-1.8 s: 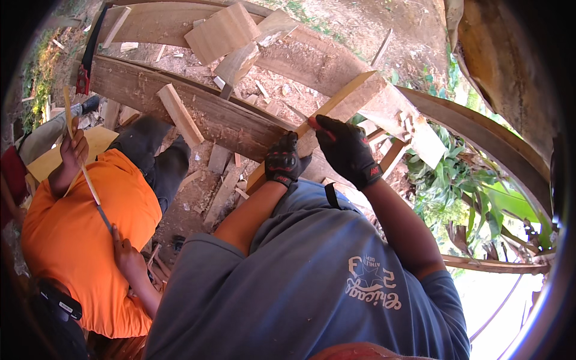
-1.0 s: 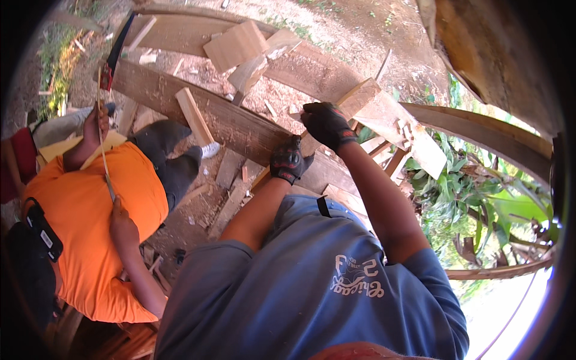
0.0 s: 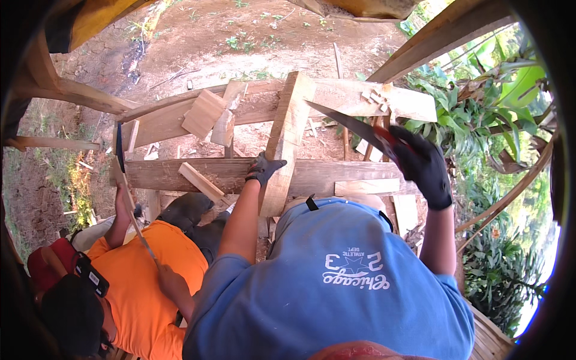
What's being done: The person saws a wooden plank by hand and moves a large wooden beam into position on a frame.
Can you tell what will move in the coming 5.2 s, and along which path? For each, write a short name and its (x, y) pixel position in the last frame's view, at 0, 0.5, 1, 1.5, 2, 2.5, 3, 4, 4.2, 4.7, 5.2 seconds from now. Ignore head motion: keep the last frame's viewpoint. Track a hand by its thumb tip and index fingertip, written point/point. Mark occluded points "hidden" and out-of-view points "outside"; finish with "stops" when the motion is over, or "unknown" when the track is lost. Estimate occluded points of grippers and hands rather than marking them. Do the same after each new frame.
thick angled wooden plank: (285, 142) (276, 136) (261, 107) (258, 102) (280, 89) (442, 77) hidden hidden hidden hidden hidden
hand saw with red handle: (364, 131) (398, 184) (383, 174) (382, 177) (371, 176) (504, 146) hidden hidden hidden hidden hidden
left hand: (284, 162)/(265, 156) (269, 150)/(262, 150) (260, 137)/(253, 131) (260, 139)/(252, 131) (276, 137)/(265, 125) (403, 117)/(397, 83) (532, 234)/(542, 198) unknown
right hand: (396, 153)/(392, 135) (404, 202)/(404, 193) (392, 193)/(391, 182) (387, 197)/(387, 185) (379, 195)/(378, 183) (516, 167)/(520, 143) unknown

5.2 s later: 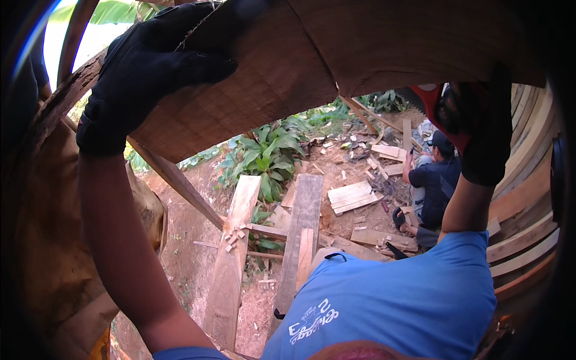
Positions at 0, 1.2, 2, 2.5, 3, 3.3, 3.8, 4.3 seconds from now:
thick angled wooden plank: (317, 52) (249, 294) (222, 286) (255, 286) (242, 307) (242, 304) (242, 301) (259, 316)
hand saw with red handle: (417, 97) (270, 278) (284, 260) (250, 276) (235, 289) (234, 291) (244, 268) (270, 233)
left hand: (210, 65)/(213, 20) (257, 314)/(255, 318) (225, 303)/(224, 292) (261, 303)/(265, 285) (271, 305)/(280, 296) (292, 320)/(259, 342) (277, 306)/(251, 327) (276, 313)/(254, 328)
right hand: (447, 51)/(421, 56) (272, 276)/(272, 264) (293, 264)/(288, 248) (279, 286)/(261, 276) (237, 288)/(244, 280) (231, 286)/(243, 277) (241, 257)/(238, 248) (281, 213)/(274, 211)

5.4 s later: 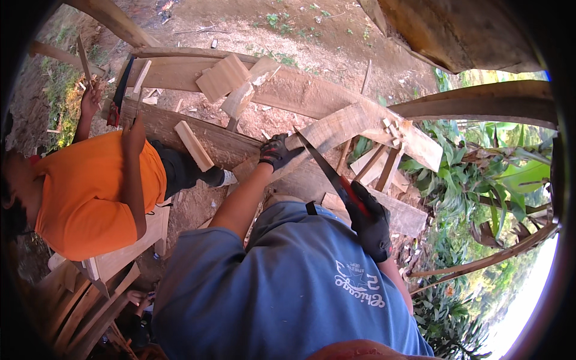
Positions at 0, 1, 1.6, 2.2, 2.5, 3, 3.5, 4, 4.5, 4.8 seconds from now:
hand saw with red handle: (331, 175) (298, 141) (300, 137) (298, 136) (296, 137) (291, 133) (292, 149) (317, 166) (302, 150) (284, 138)
left hand: (300, 149)/(285, 137) (294, 142)/(288, 144) (303, 166)/(289, 133) (303, 170)/(288, 133) (304, 163)/(289, 134) (308, 168)/(292, 136) (302, 156)/(283, 136) (306, 171)/(280, 138) (302, 179)/(279, 145) (297, 167)/(281, 146)
right hand: (349, 207)/(355, 185) (301, 160)/(298, 147) (302, 157)/(307, 138) (303, 148)/(307, 139) (303, 146)/(306, 137) (302, 137)/(307, 132) (305, 165)/(302, 148) (339, 192)/(339, 172) (314, 169)/(311, 154) (288, 153)/(287, 139)

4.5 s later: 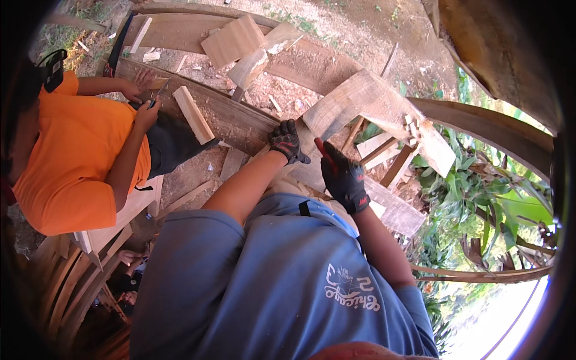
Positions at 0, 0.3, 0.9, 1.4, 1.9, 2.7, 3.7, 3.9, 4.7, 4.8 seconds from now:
thick angled wooden plank: (312, 130) (311, 125) (323, 114) (309, 128) (311, 125) (307, 131) (316, 122) (315, 119) (308, 121) (308, 121)
hand saw with red handle: (316, 139) (296, 120) (295, 111) (296, 118) (333, 172) (319, 138) (289, 107) (289, 107) (343, 170) (342, 171)
left hand: (308, 163)/(288, 121) (304, 147)/(290, 122) (307, 157)/(284, 121) (312, 156)/(287, 119) (310, 158)/(283, 118) (301, 166)/(282, 122) (301, 162)/(282, 121) (305, 158)/(283, 118) stops
right hand: (326, 163)/(325, 146) (299, 138)/(300, 121) (291, 114)/(295, 113) (307, 130)/(306, 116) (355, 210)/(359, 188) (335, 156)/(331, 145) (288, 108)/(292, 109) (289, 110)/(290, 108) (365, 208)/(366, 190) (363, 208)/(364, 189)

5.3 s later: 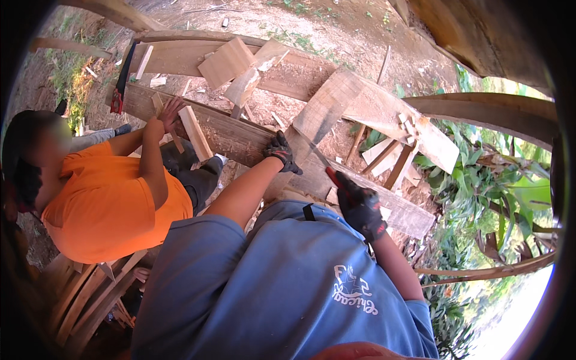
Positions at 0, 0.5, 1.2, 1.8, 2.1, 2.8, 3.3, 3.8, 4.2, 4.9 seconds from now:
hand saw with red handle: (322, 160) (312, 143) (312, 140) (283, 124) (283, 121) (278, 118) (292, 118) (290, 116) (309, 138) (321, 160)
left hand: (301, 173)/(277, 132) (301, 177)/(277, 136) (299, 176)/(276, 136) (299, 174)/(286, 140) (302, 174)/(286, 136) (311, 167)/(285, 130) (309, 166)/(286, 128) (307, 170)/(294, 130) (308, 170)/(291, 129) (304, 173)/(288, 128)
right hand: (342, 192)/(336, 170) (328, 166)/(319, 146) (328, 160)/(322, 143) (285, 138)/(284, 127) (285, 134)/(284, 122) (281, 117)/(287, 115) (307, 133)/(308, 122) (293, 111)/(299, 110) (334, 156)/(332, 143) (338, 189)/(332, 167)

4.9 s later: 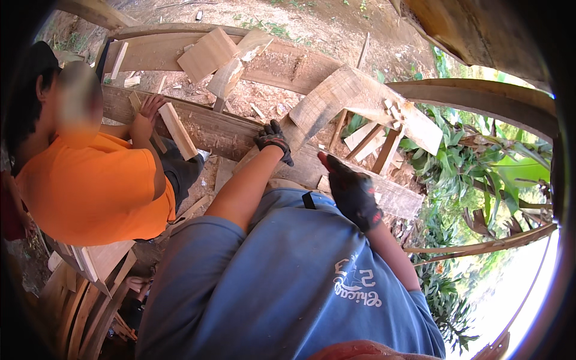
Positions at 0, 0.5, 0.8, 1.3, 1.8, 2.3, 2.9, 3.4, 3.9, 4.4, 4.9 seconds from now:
hand saw with red handle: (315, 150) (296, 127) (280, 107) (281, 110) (283, 115) (275, 108) (271, 104) (287, 116) (322, 148) (301, 132) (295, 121)
left hand: (293, 164)/(272, 119) (292, 166)/(269, 122) (290, 165)/(274, 121) (294, 162)/(272, 122) (290, 167)/(273, 126) (293, 171)/(277, 134) (293, 169)/(273, 128) (297, 166)/(268, 127) stops
right hand: (334, 178)/(326, 156) (306, 147)/(300, 131) (281, 118)/(281, 111) (284, 119)/(283, 109) (284, 127)/(286, 116) (275, 122)/(275, 118) (268, 116)/(269, 113) (300, 140)/(295, 119) (341, 194)/(339, 167) (308, 158)/(305, 137) (307, 130)/(304, 122)

